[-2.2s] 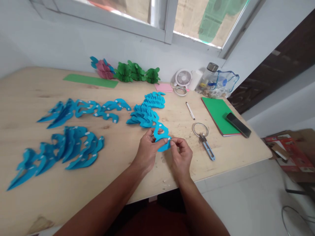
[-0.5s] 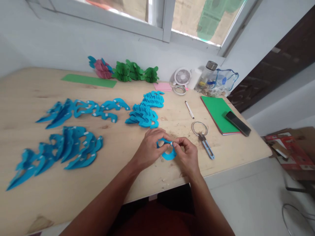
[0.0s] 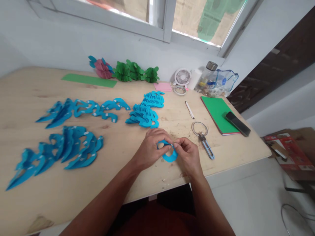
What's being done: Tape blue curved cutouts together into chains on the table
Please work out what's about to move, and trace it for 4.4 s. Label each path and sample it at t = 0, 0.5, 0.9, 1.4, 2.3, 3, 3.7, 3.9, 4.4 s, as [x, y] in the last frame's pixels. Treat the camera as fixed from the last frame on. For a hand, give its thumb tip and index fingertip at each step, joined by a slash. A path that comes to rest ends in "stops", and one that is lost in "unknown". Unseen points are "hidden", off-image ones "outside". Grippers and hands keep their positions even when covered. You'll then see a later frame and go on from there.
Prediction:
right hand: [174, 145]/[174, 146] [174, 144]/[174, 146] [174, 146]/[173, 147] [174, 145]/[174, 145] [174, 146]/[172, 146] [174, 147]/[172, 148] [175, 146]/[173, 145] [176, 145]/[176, 142] [175, 144]/[177, 140]

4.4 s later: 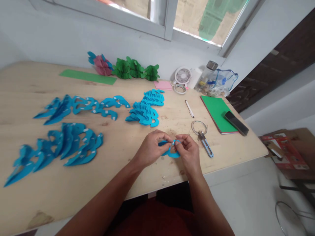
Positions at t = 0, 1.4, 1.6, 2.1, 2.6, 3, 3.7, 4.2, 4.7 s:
blue paper cutout with two holes: [169, 150] [169, 150] [169, 151] [169, 151] [169, 152] [169, 150] [169, 151] [174, 142] [169, 137]
left hand: [170, 144]/[173, 144] [173, 143]/[172, 143] [173, 144]/[172, 144] [173, 143]/[173, 143] [174, 145]/[172, 147] [172, 144]/[171, 146] [171, 144]/[171, 146] [173, 138]/[173, 135] [166, 133]/[163, 125]
right hand: [175, 142]/[177, 138] [175, 142]/[176, 140] [174, 143]/[176, 141] [174, 143]/[177, 139] [174, 144]/[176, 139] [174, 144]/[175, 140] [174, 144]/[175, 139] [183, 138]/[184, 135] [177, 140]/[179, 137]

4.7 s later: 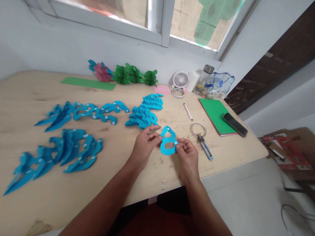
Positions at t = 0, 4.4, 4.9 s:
blue paper cutout with two holes: [168, 140] [36, 154] [36, 154]
right hand: [176, 143]/[178, 141] [203, 137]/[202, 137] [203, 138]/[203, 137]

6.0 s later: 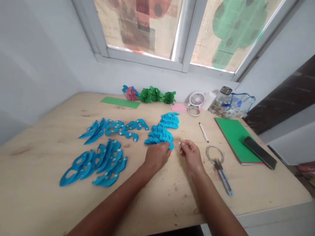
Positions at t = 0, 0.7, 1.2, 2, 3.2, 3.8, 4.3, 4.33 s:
small curved blue paper cutout: [170, 142] [175, 148] [177, 151] [173, 158] stops
left hand: [168, 150]/[168, 150] [171, 159]/[173, 154] [175, 156]/[173, 156] [173, 153]/[171, 148] [173, 152]/[171, 152] stops
right hand: [181, 143]/[181, 145] [181, 144]/[181, 146] [179, 145]/[179, 147] [175, 148]/[174, 150] stops

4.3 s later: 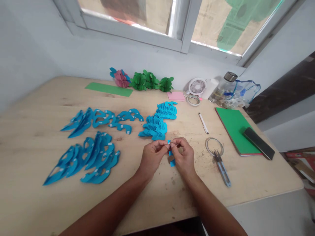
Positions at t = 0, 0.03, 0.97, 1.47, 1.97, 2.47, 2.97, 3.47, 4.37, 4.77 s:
small curved blue paper cutout: [171, 154] [171, 154] [172, 155] [172, 157] [175, 153] [174, 154] [175, 156] [176, 162] [169, 167] [169, 167]
thin roll of white tape: [214, 146] [214, 146] [214, 146] [214, 146] [214, 146] [214, 146] [214, 146] [216, 148] [179, 145] [179, 144]
thread snips with blue-grey handle: [222, 168] [222, 168] [222, 168] [222, 168] [222, 168] [222, 165] [222, 162] [218, 158] [189, 159] [199, 152]
left hand: [171, 146]/[171, 148] [171, 146]/[171, 148] [171, 147]/[172, 149] [172, 147]/[171, 150] [173, 151]/[172, 153] [172, 151]/[172, 153] [169, 152]/[170, 154] [170, 151]/[174, 150] [175, 157]/[181, 153] [174, 155]/[176, 156]
right hand: [172, 145]/[171, 146] [172, 144]/[171, 146] [172, 143]/[171, 144] [173, 142]/[174, 146] [180, 138]/[178, 142] [215, 148]/[213, 148] [219, 163]/[221, 160] [212, 156]/[213, 154] [188, 162]/[182, 157] [194, 145]/[187, 149]

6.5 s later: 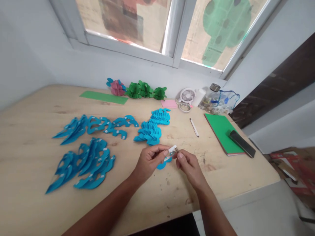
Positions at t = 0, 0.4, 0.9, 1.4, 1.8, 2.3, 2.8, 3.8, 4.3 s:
right hand: [178, 154]/[174, 162] [179, 153]/[173, 162] [178, 152]/[173, 163] [177, 154]/[176, 162] [175, 157]/[174, 164] [175, 156]/[173, 165] [175, 155]/[173, 162] [173, 156]/[173, 161] [171, 158]/[171, 162]

